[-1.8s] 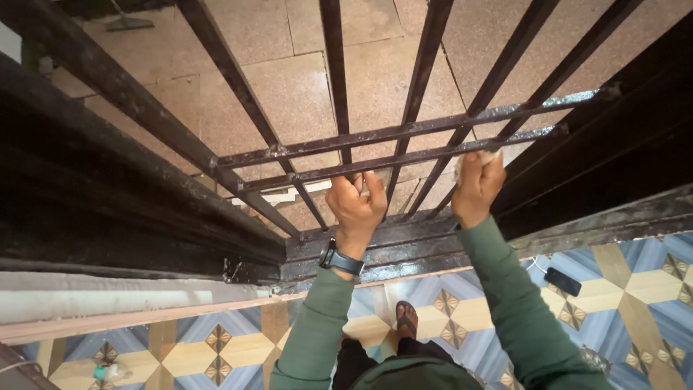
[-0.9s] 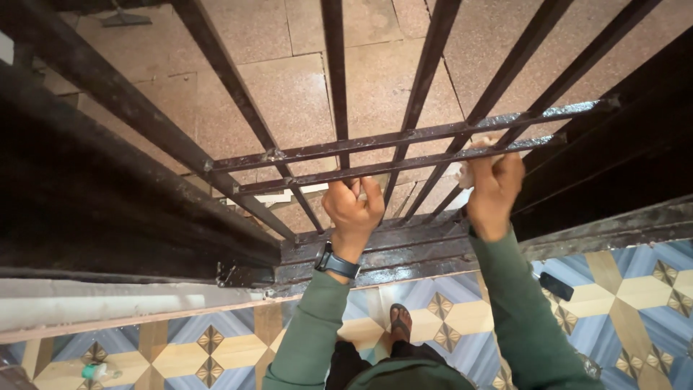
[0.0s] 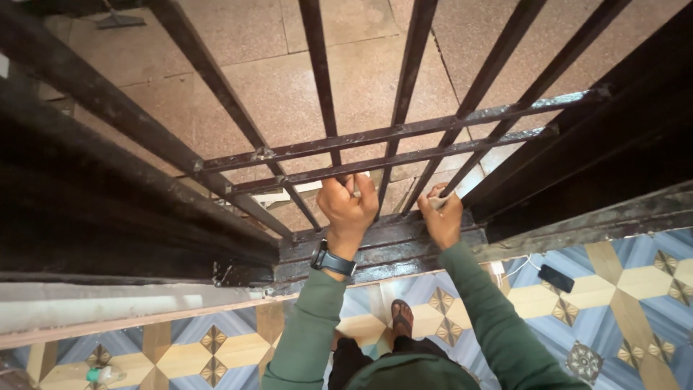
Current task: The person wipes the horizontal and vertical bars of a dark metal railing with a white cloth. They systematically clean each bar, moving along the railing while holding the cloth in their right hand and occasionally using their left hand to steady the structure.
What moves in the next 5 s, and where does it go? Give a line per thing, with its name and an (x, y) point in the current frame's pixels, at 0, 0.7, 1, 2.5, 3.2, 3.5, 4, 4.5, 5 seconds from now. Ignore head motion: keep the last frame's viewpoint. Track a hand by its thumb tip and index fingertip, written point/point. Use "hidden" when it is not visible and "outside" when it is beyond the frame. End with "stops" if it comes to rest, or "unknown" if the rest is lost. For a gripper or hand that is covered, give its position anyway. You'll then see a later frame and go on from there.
white cloth: (436, 200) (449, 190) (438, 204) (505, 179) (535, 143) (487, 149) (400, 170) (324, 185) (298, 193)
left hand: (360, 169)/(350, 169) (360, 173)/(352, 168) (359, 171)/(350, 168) (357, 170)/(350, 171) (359, 171)/(351, 169) (360, 171)/(352, 172) (364, 175)/(350, 167) (362, 182)/(342, 173) (378, 179)/(341, 170)
right hand: (421, 198)/(432, 199) (435, 186)/(440, 193) (429, 198)/(430, 202) (521, 178)/(509, 165) (509, 155)/(524, 137) (474, 166)/(481, 147) (389, 188)/(393, 164) (327, 212)/(315, 178) (305, 223)/(286, 185)

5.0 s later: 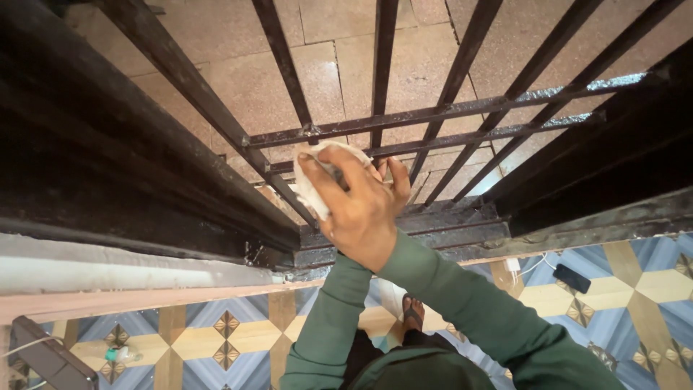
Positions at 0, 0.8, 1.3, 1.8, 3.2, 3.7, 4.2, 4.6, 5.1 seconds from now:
white cloth: (316, 173) (291, 140) (332, 135) (486, 98) (507, 185) (568, 150) (548, 138) (524, 149) (471, 189)
left hand: (395, 164)/(358, 154) (406, 163)/(387, 166) (376, 165)/(351, 158) (378, 152)/(364, 146) (383, 150)/(371, 147) (378, 150)/(367, 144) (379, 149)/(365, 140) (379, 149)/(368, 147) (381, 150)/(365, 138)
right hand: (322, 204)/(306, 164) (303, 198)/(273, 147) (345, 174)/(328, 136) (479, 136)/(476, 97) (511, 178)/(521, 154) (618, 153)/(575, 118) (560, 130)/(564, 127) (529, 146)/(532, 141) (471, 193)/(478, 184)

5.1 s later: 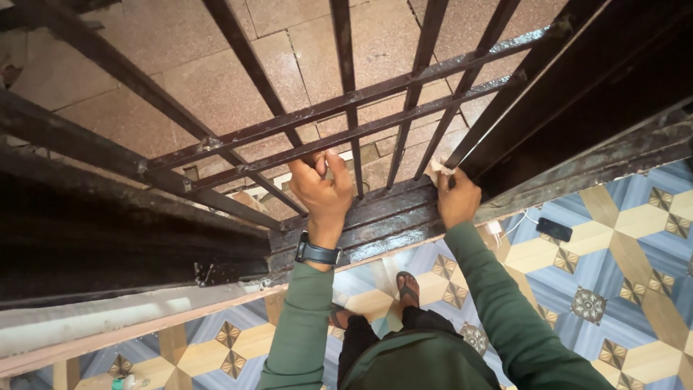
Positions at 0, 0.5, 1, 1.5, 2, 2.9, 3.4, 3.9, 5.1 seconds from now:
white cloth: (441, 169) (499, 110) (462, 137) (443, 167) (454, 178) (434, 112) (426, 135) (423, 191) (320, 275)
left hand: (331, 149)/(312, 139) (331, 149)/(314, 143) (333, 149)/(315, 142) (334, 148)/(318, 143) (333, 149)/(312, 138) (360, 175)/(313, 171) (356, 130)/(358, 115) (345, 134)/(351, 120) (348, 139)/(352, 119)
right hand: (441, 173)/(447, 163) (506, 104)/(509, 90) (463, 141)/(464, 125) (444, 174)/(446, 159) (444, 187)/(455, 164) (433, 111)/(428, 105) (422, 133)/(423, 136) (418, 189)/(425, 175) (306, 269)/(295, 241)

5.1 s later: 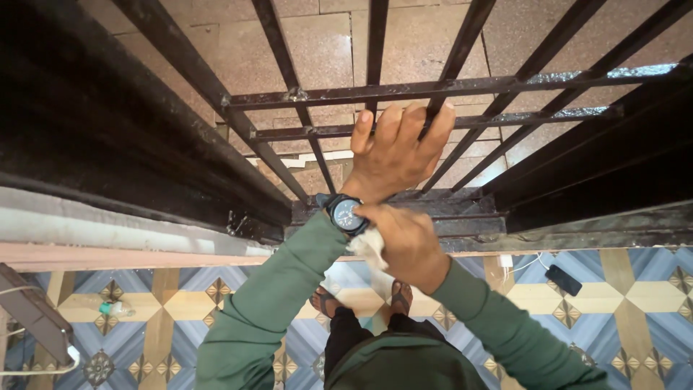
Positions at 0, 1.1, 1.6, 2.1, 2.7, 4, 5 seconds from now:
white cloth: (369, 248) (477, 234) (436, 247) (556, 179) (546, 184) (517, 135) (516, 141)
right hand: (353, 240)/(356, 208) (449, 244)/(444, 229) (403, 246)/(407, 233) (555, 172)/(556, 159) (547, 176)/(547, 166) (499, 112)/(494, 138) (492, 135)/(497, 150)

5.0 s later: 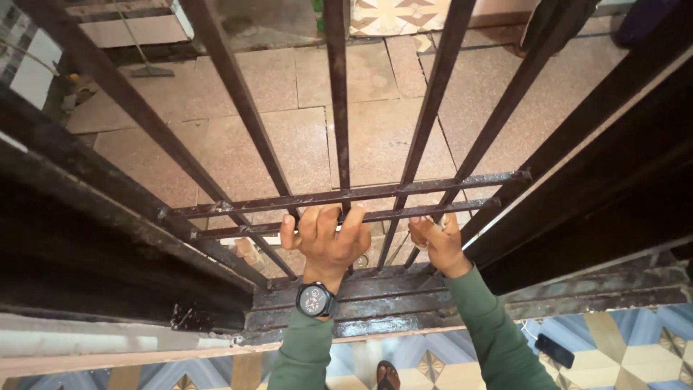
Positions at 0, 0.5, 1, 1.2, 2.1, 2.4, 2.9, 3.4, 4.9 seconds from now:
white cloth: (435, 221) (426, 232) (417, 242) (417, 246) (411, 250) (446, 236) outside (644, 272) (521, 237)
right hand: (415, 217)/(422, 229) (414, 219)/(413, 239) (403, 236)/(407, 254) (403, 241)/(405, 256) (395, 247)/(402, 255) (448, 238)/(442, 226) outside (615, 267)/(623, 248) (513, 253)/(533, 230)

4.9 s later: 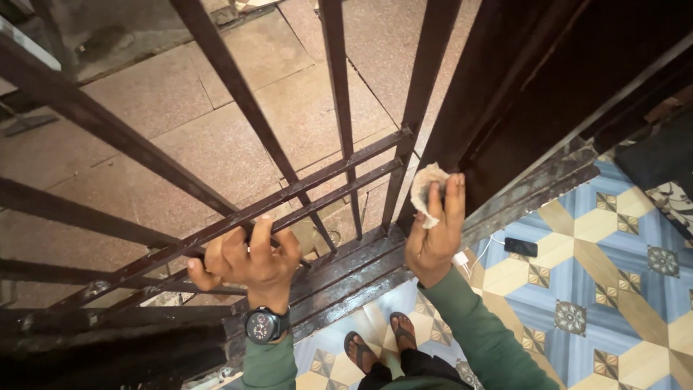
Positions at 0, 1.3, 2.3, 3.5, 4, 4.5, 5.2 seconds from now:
white cloth: (429, 191) (411, 190) (400, 225) (564, 174) (527, 212) (551, 175) (539, 185)
left hand: (271, 224)/(272, 220) (264, 225)/(265, 221) (264, 226)/(268, 221) (258, 229)/(263, 226) (261, 232)/(264, 232) (254, 228)/(256, 229) (261, 220)/(261, 222)
right hand: (427, 208)/(436, 181) (419, 194)/(417, 172) (406, 226)/(402, 209) (554, 163)/(581, 163) (508, 211)/(512, 192) (484, 172)/(537, 154) (485, 171)/(540, 172)

